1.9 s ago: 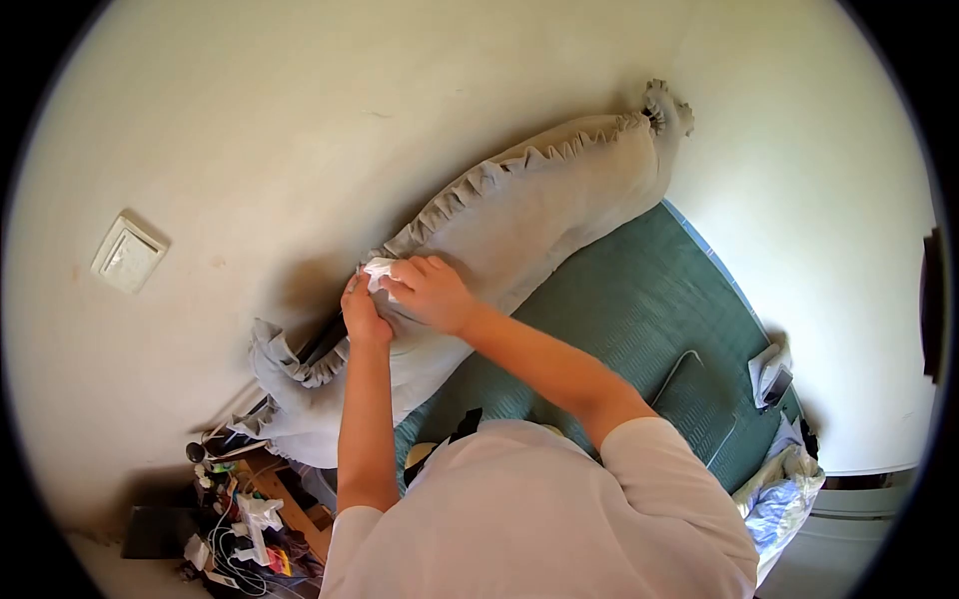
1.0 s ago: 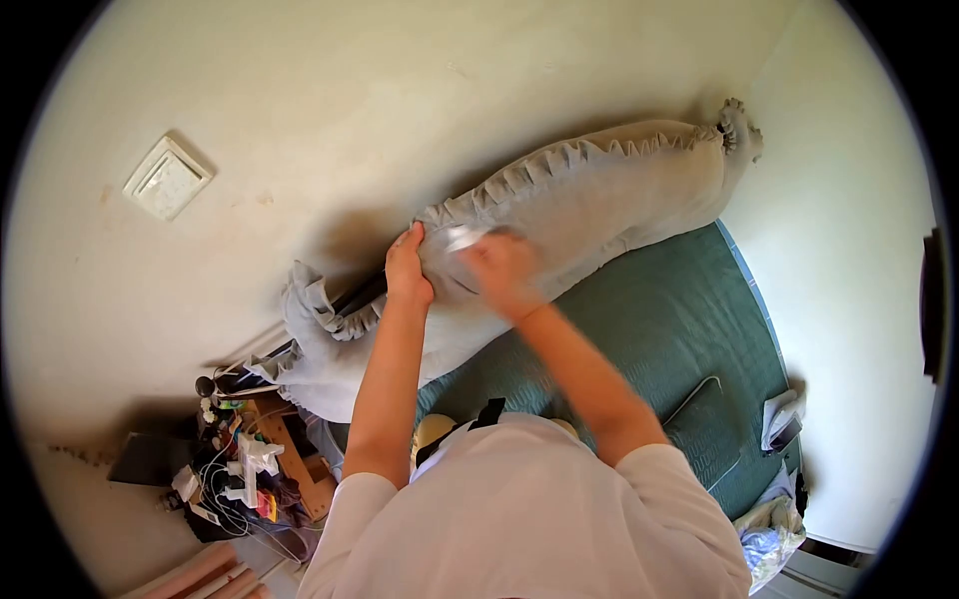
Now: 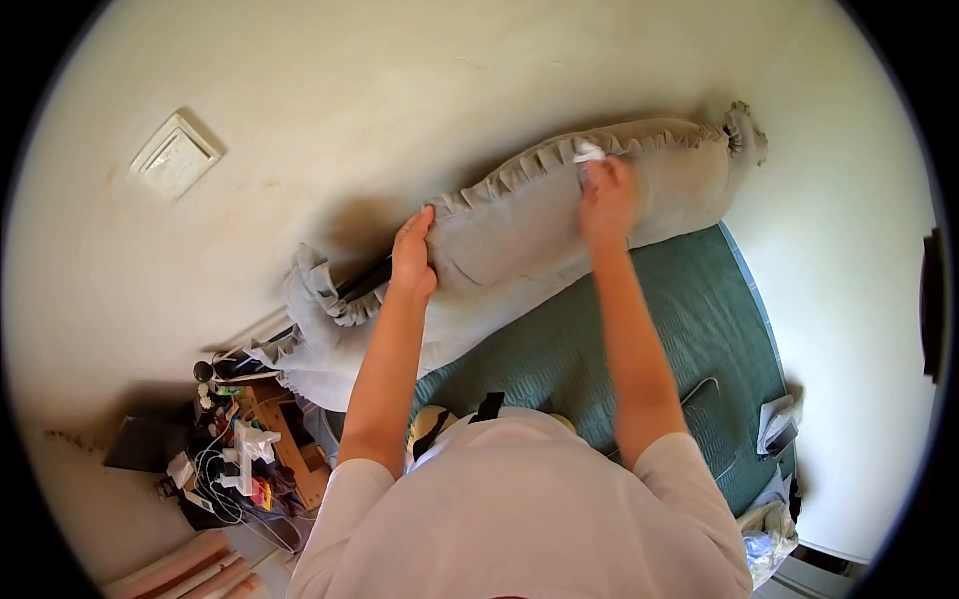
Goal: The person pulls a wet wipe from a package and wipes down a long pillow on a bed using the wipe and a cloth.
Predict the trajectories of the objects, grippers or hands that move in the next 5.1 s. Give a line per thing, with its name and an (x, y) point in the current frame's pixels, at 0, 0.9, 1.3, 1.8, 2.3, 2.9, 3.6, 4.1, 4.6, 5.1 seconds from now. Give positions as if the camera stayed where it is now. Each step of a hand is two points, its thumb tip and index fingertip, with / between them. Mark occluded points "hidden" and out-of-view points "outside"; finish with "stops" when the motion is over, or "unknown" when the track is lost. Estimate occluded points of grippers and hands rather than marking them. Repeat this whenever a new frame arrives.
white wet wipe: (589, 154) (630, 164) (588, 172) (527, 186) (588, 157) (646, 150) (616, 129) (528, 169) (609, 140) (566, 160)
long grey ruffled pillow: (506, 243) (517, 239) (514, 238) (519, 235) (521, 238) (523, 238) (526, 238) (522, 245) (532, 245) (531, 248)
left hand: (426, 208)/(436, 206) (502, 191)/(495, 191) (496, 187)/(502, 192) (499, 183)/(505, 189) (495, 183)/(501, 189) (498, 192)/(496, 192) (552, 173)/(554, 158) (507, 197)/(505, 191) (515, 192)/(512, 181) (543, 190)/(545, 181)
right hand: (570, 178)/(571, 170) (618, 183)/(616, 172) (615, 171)/(614, 166) (549, 198)/(550, 189) (598, 181)/(586, 173) (640, 167)/(636, 155) (601, 146)/(600, 125) (543, 180)/(531, 157) (609, 146)/(609, 126) (552, 158)/(557, 164)

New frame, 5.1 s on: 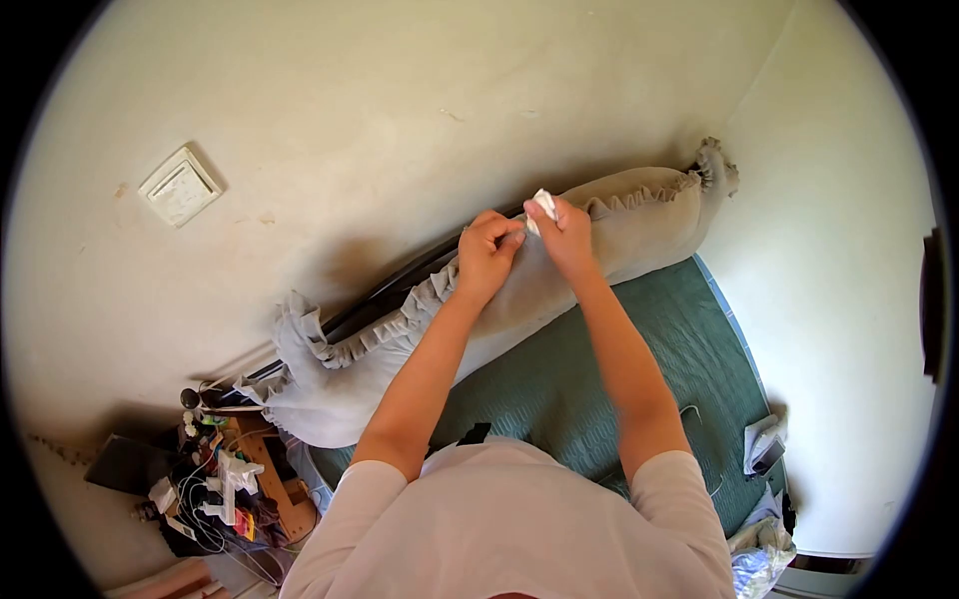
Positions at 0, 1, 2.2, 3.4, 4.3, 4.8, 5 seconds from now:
white wet wipe: (541, 208) (596, 239) (474, 248) (479, 215) (473, 348) (511, 361) (485, 350)
dark brown cloth: (264, 517) (264, 517) (264, 517) (264, 517) (392, 445) (468, 430) (485, 399)
long grey ruffled pillow: (509, 289) (499, 291) (480, 304) stops
left hand: (519, 237)/(520, 229) (527, 272)/(538, 271) (399, 317)/(412, 316) (287, 497)/(280, 496) (354, 443)/(355, 426) (458, 390)/(475, 386) (490, 379)/(499, 371)
right hand: (527, 206)/(532, 212) (578, 245)/(581, 220) (479, 246)/(472, 230) (468, 209)/(476, 192) (489, 323)/(470, 323) (525, 356)/(516, 335) (507, 350)/(500, 332)

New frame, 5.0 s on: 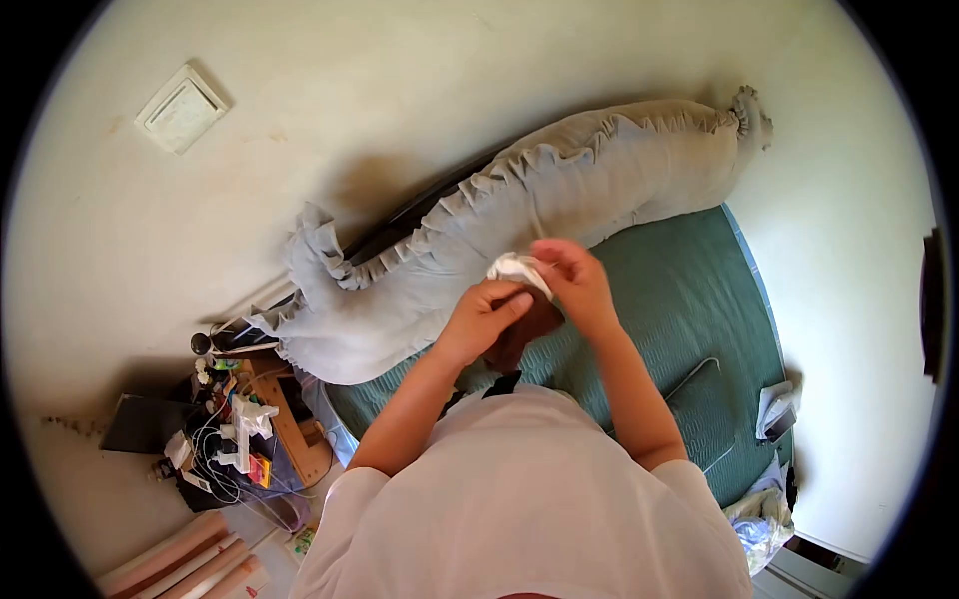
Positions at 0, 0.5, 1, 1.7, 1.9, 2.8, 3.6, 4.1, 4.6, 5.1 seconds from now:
white wet wipe: (518, 271) (441, 223) (592, 337) (412, 229) (418, 223) (441, 207) (525, 135) (507, 158) (499, 163) (491, 180)
dark brown cloth: (518, 325) (511, 275) (611, 295) (446, 240) (468, 214) (491, 182) (615, 158) (576, 156) (739, 146) (649, 122)
long grey ruffled pillow: (506, 222) (506, 222) (506, 222) (503, 249) (503, 251) (511, 242) (527, 227) (526, 219) (530, 221) (520, 221)
left hand: (523, 303)/(533, 296) (480, 245)/(472, 229) (574, 393)/(598, 353) (420, 249)/(417, 245) (430, 244)/(416, 244) (453, 211)/(452, 200) (514, 173)/(505, 148) (511, 184)/(513, 177) (514, 187)/(504, 181) (501, 208)/(493, 196)
right hand: (542, 272)/(534, 253) (526, 296)/(533, 284) (626, 277)/(626, 264) (460, 226)/(456, 214) (487, 207)/(483, 195) (474, 215)/(475, 186) (619, 169)/(631, 160) (564, 178)/(563, 164) (717, 167)/(715, 143) (640, 141)/(646, 119)

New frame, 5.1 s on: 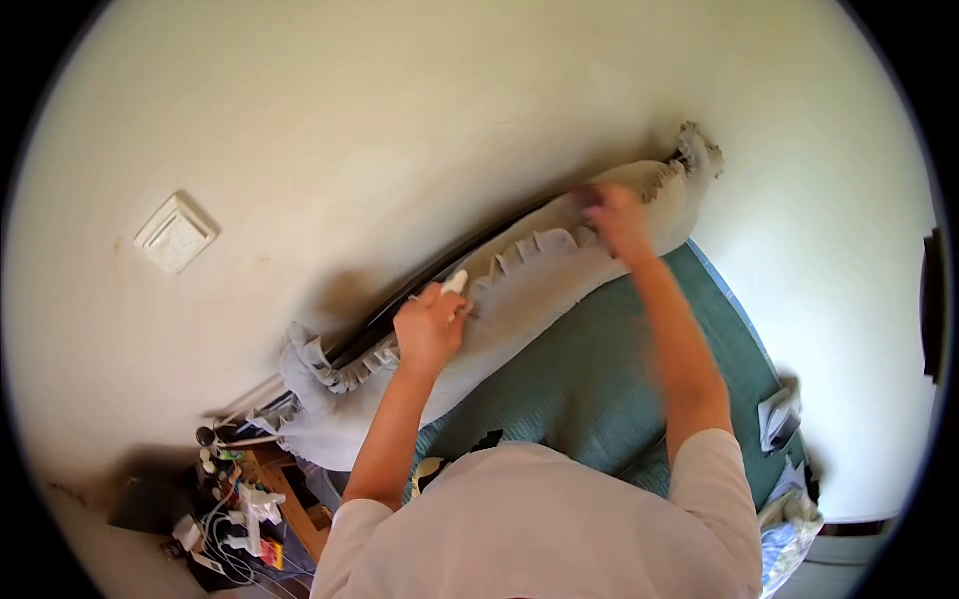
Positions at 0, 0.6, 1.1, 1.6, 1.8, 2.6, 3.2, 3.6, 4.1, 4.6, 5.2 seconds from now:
white wet wipe: (454, 285) (461, 330) (470, 341) (473, 345) (470, 345) (384, 335) (413, 342) (391, 334) (472, 328) (632, 365) (646, 427)
dark brown cloth: (593, 199) (544, 234) (587, 211) (506, 227) (518, 261) (526, 224) (429, 285) (613, 202) (548, 308) (614, 326) (620, 376)
long grey ruffled pillow: (491, 307) (453, 329) (455, 328) (444, 333) (452, 341) (429, 339) (441, 346) (463, 336) (496, 306) stops
left hand: (466, 308)/(457, 300) (464, 345)/(464, 345) (467, 356)/(467, 356) (469, 357)/(468, 358) (465, 357)/(464, 358) (423, 359)/(406, 333) (418, 360)/(417, 356) (402, 346)/(395, 334) (500, 336)/(498, 319) (648, 375)/(640, 362) (639, 447)/(646, 423)
right hand: (588, 218)/(591, 195) (550, 264)/(538, 251) (588, 243)/(581, 230) (514, 250)/(507, 247) (532, 280)/(521, 274) (526, 229)/(515, 208) (449, 288)/(434, 288) (627, 201)/(614, 190) (613, 308)/(582, 283) (604, 334)/(603, 311) (621, 356)/(616, 343)

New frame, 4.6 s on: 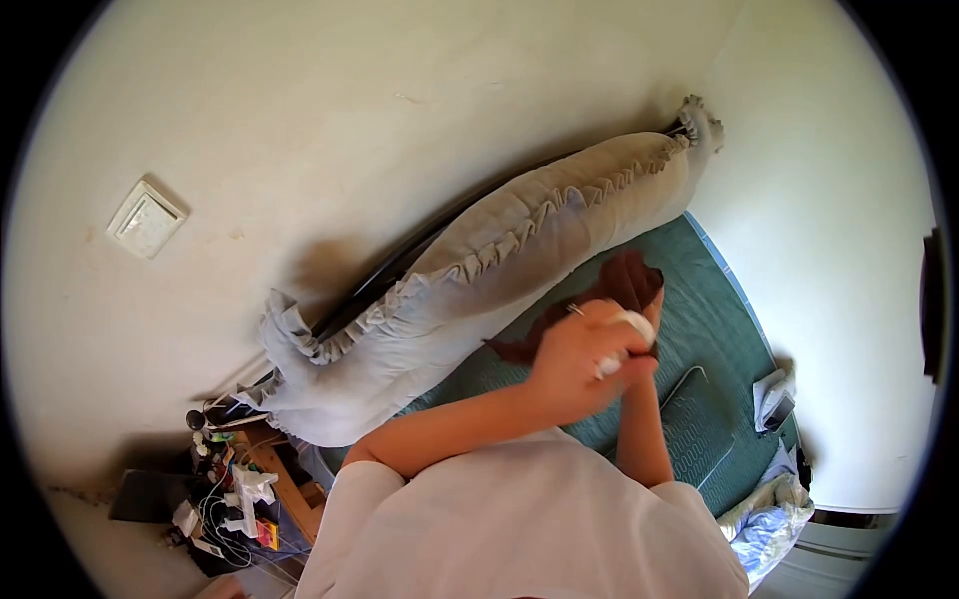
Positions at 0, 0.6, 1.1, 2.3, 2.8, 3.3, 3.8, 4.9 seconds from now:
white wet wipe: (626, 341) (640, 407) (459, 257) (419, 297) (382, 278) (379, 326) (349, 320) (341, 328)
dark brown cloth: (607, 297) (613, 350) (529, 232) (478, 236) (519, 247) (415, 265) (389, 272) (405, 216)
long grey ruffled pillow: (487, 273) (487, 273) (480, 278) (465, 293) (457, 296) (448, 308) (446, 313) (430, 318)
left hand: (643, 352)/(635, 338) (633, 428)/(641, 403) (472, 248)/(474, 248) (429, 289)/(419, 281) (396, 279)/(395, 266) (401, 326)/(375, 307) (367, 315)/(362, 315) (364, 325)/(349, 309)
right hand: (597, 305)/(596, 281) (615, 328)/(610, 314) (496, 234)/(498, 220) (444, 235)/(460, 231) (475, 269)/(462, 229) (412, 237)/(415, 236) (403, 275)/(380, 240) (424, 176)/(421, 176)

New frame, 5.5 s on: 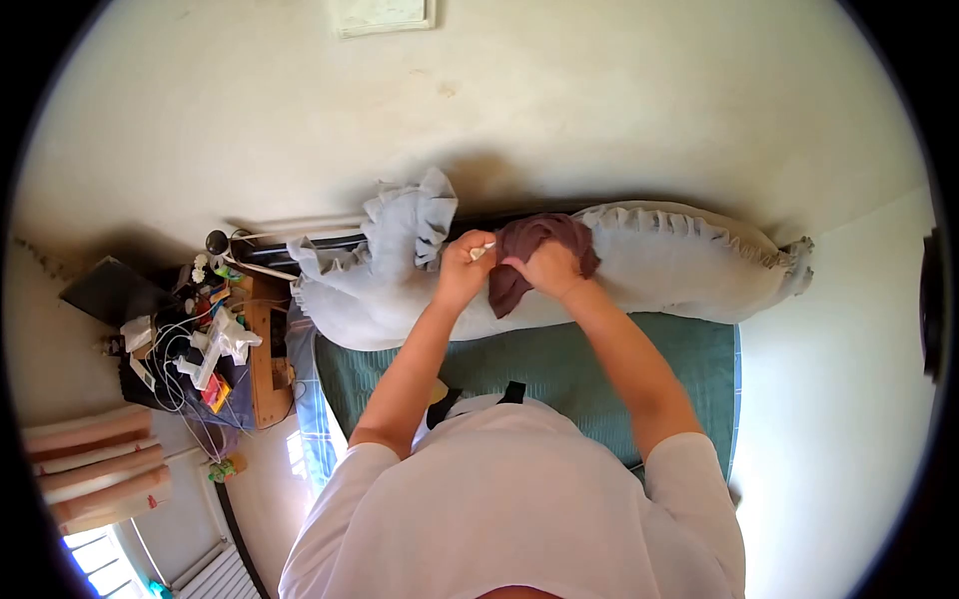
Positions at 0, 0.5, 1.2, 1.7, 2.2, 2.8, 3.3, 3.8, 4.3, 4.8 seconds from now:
white wet wipe: (481, 250) hidden hidden (311, 248) (318, 227) (547, 251) (515, 237) (636, 240) (606, 246) (573, 243)
dark brown cloth: (539, 252) (536, 233) (536, 218) (469, 220) (556, 218) (673, 290) (713, 263) (690, 260) (743, 203) (624, 255)
long grey ruffled pillow: (539, 292) (516, 290) (516, 290) (506, 290) (519, 285) (593, 278) (599, 276) (635, 285) (626, 282) (602, 285)
left hand: (495, 256)/(500, 247) (450, 245)/(442, 226) (410, 226)/(372, 201) (334, 230)/(330, 227) (339, 209)/(334, 207) (565, 258)/(554, 230) (543, 234)/(532, 243) (645, 242)/(643, 223) (620, 259)/(626, 236) (586, 245)/(583, 237)
right hand: (501, 260)/(526, 253) (526, 196)/(540, 220) (530, 187)/(551, 210) (440, 251)/(443, 244) (600, 217)/(601, 214) (665, 315)/(675, 289) (726, 251)/(728, 240) (698, 259)/(719, 240) (761, 206)/(744, 198) (619, 258)/(622, 239)

